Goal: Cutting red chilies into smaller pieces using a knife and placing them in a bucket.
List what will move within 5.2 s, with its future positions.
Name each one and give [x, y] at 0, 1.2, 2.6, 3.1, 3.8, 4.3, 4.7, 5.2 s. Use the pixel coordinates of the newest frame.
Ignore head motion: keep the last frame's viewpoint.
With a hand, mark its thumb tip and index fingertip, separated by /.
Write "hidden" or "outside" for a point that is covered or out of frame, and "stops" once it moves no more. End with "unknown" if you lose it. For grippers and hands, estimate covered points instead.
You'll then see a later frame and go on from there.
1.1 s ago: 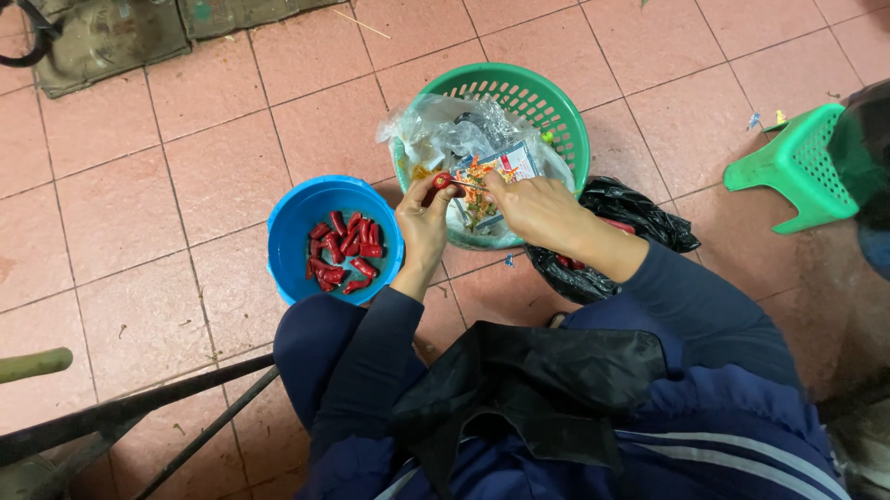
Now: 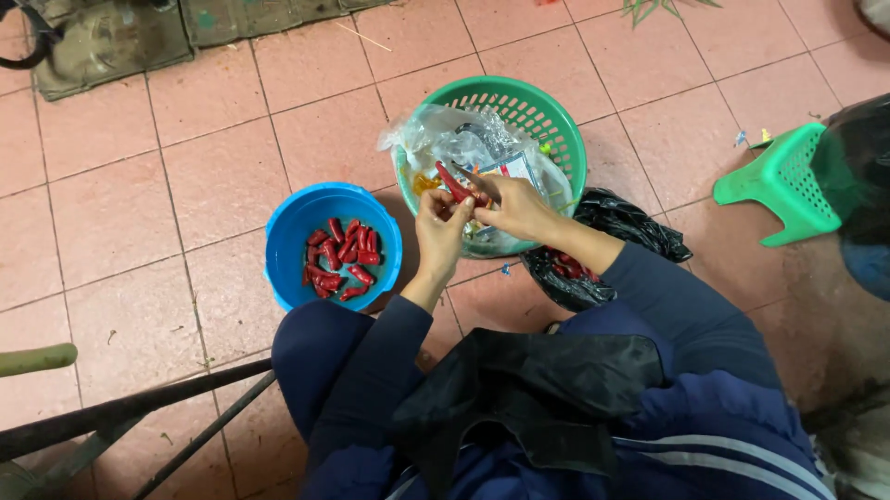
red-handled knife: [502, 200] [508, 198] [550, 195] [496, 225] [528, 194] [650, 204] [635, 204] [614, 204]
red chili: [458, 187] [474, 207] [434, 178] [441, 194] [387, 215] [353, 228] hidden hidden
red chili: hidden hidden hidden hidden hidden hidden [609, 243] [533, 212]
left hand: [471, 201]/[452, 200] [461, 212]/[466, 190] [434, 186]/[437, 171] [454, 198]/[439, 186] [476, 208]/[472, 207] [332, 226]/[347, 212] [376, 210]/[357, 207] [534, 201]/[534, 196]
right hand: [469, 220]/[478, 201] [493, 201]/[486, 189] [511, 201]/[507, 205] [469, 209]/[466, 204] [494, 188]/[503, 167] [619, 206]/[614, 199] [618, 265]/[631, 268] [578, 209]/[574, 196]

